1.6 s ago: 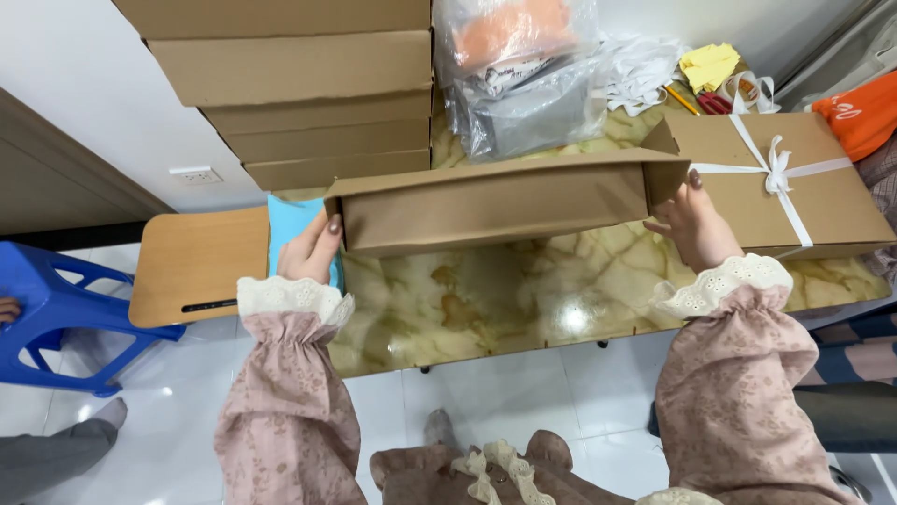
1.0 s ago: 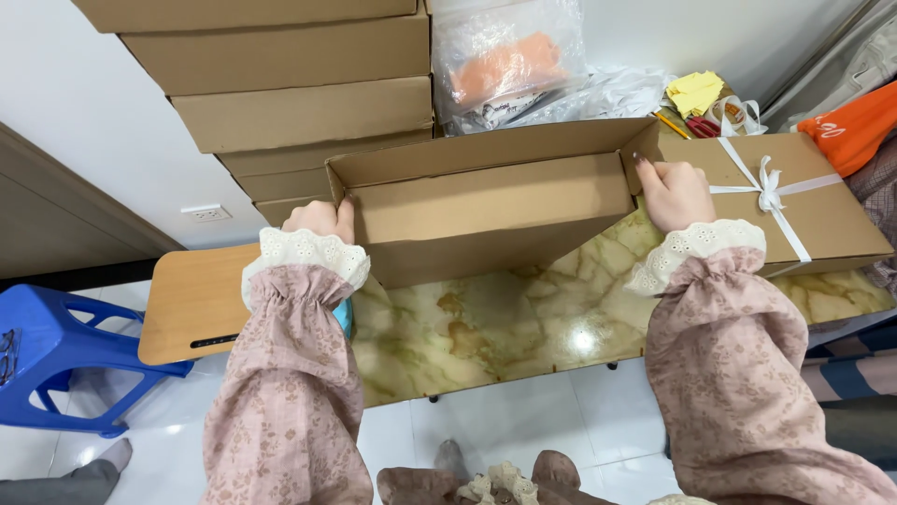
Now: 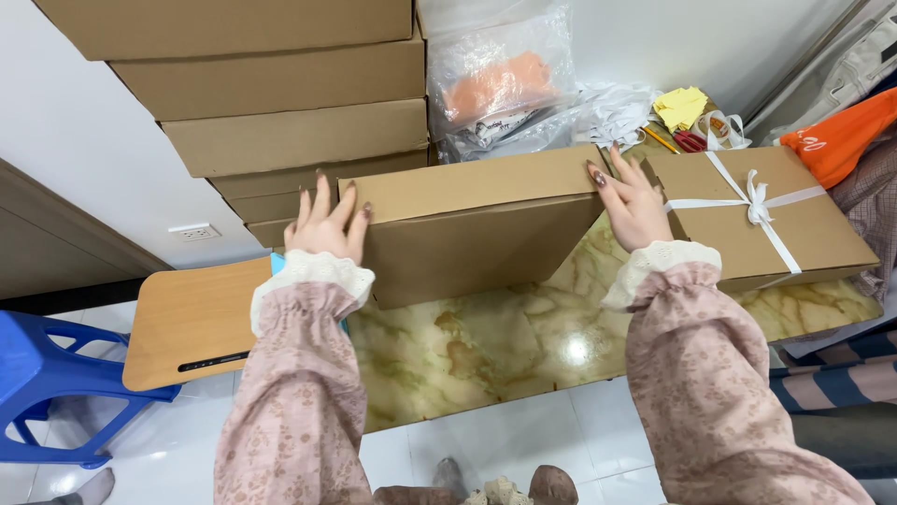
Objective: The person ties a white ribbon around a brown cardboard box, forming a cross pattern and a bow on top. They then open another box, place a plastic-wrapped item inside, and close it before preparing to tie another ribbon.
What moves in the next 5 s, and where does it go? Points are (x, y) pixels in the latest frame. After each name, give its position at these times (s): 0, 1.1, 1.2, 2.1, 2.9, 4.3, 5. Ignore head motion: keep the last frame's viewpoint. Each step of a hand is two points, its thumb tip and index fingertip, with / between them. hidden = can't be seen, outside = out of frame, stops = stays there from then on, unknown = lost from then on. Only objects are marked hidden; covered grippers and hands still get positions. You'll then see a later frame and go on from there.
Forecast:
plain brown cardboard box: (474, 227) (494, 236) (497, 255) (455, 300) (414, 312) stops
left hand: (367, 210)/(356, 187) (385, 226)/(371, 195) (390, 257)/(360, 212) (433, 362)/(403, 326) (533, 273)/(506, 242) (581, 231)/(560, 195) (579, 238)/(555, 207)
right hand: (599, 178)/(586, 165) (558, 195)/(590, 161) (569, 220)/(617, 172) (511, 331)/(525, 298) (572, 270)/(581, 248) (586, 116)/(586, 111) (615, 72)/(622, 75)

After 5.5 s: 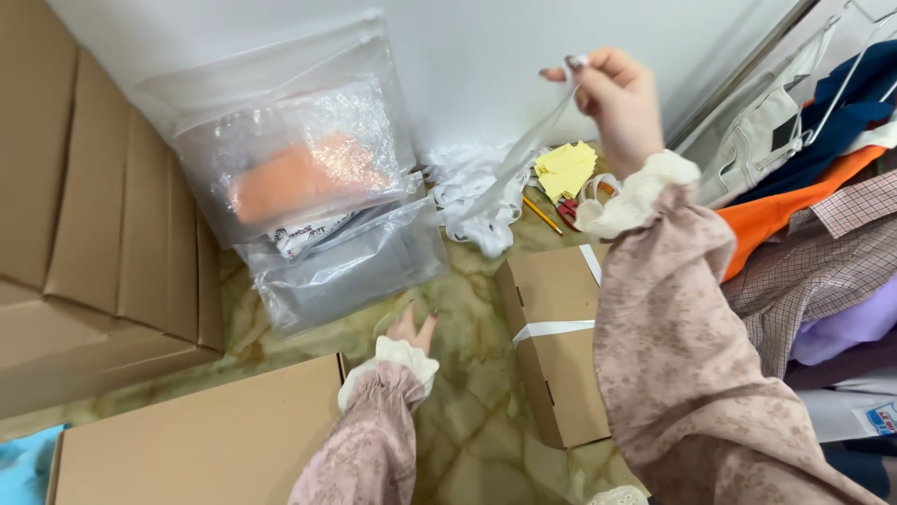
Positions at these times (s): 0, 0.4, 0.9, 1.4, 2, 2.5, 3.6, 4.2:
white ribbon: (530, 140) (498, 236) (532, 245) (521, 262) (403, 263) (379, 355) (393, 280) (460, 290)
left hand: (434, 312)/(411, 302) (495, 287)/(449, 230) (470, 322)/(451, 339) (415, 338)/(415, 352) (214, 348)/(227, 370) (275, 329)/(299, 340) (192, 299)/(214, 303) (498, 336)/(460, 263)
right hand: (570, 73)/(574, 81) (538, 206)/(537, 206) (652, 163)/(652, 177) (641, 151)/(640, 167) (610, 207)/(606, 199) (494, 284)/(493, 262) (528, 225)/(549, 245) (428, 270)/(445, 282)

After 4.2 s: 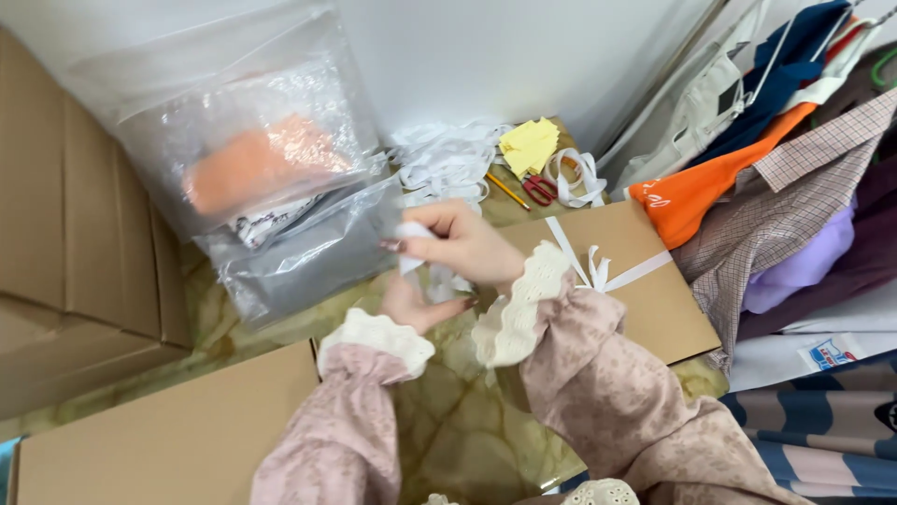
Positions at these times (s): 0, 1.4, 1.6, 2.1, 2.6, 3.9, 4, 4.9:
white ribbon: (428, 264) (441, 253) (451, 255) (531, 174) (563, 175) stops
white ribbon: hidden hidden hidden hidden hidden (444, 195) (439, 186) (467, 247)
left hand: (470, 309)/(429, 240) (456, 256)/(445, 260) (458, 255)/(442, 261) (447, 256)/(429, 238) (423, 290)/(417, 288) (412, 295)/(410, 295) (414, 291)/(412, 290) (450, 321)/(450, 325)
right hand: (392, 243)/(410, 253) (447, 295)/(424, 227) (440, 305)/(429, 266) (525, 172)/(524, 170) (568, 175)/(584, 171) (446, 180)/(445, 178) (451, 152)/(450, 151) (500, 162)/(496, 164)

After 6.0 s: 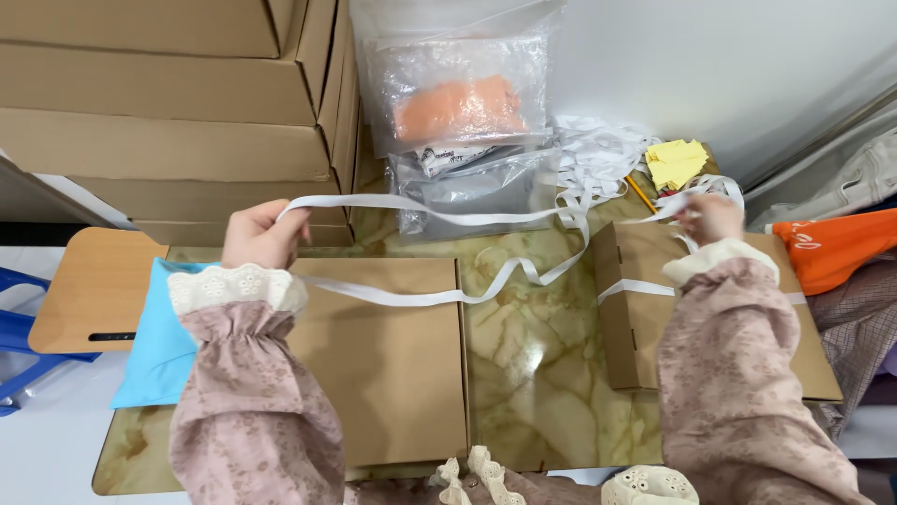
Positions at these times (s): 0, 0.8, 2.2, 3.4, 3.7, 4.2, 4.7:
white ribbon: (469, 238) (472, 249) (471, 281) (514, 278) (527, 277) (539, 291) (530, 283)
left hand: (306, 209)/(306, 236) (397, 268)/(393, 280) (407, 268)/(404, 283) (425, 279)/(414, 298) (436, 290)/(429, 302) (446, 297)/(441, 302) (428, 314)/(426, 314)
right hand: (690, 219)/(681, 210) (540, 230)/(540, 237) (480, 258)/(480, 272) (540, 236)/(542, 242) (607, 224)/(614, 236) (590, 263)/(597, 249) (442, 314)/(436, 312)

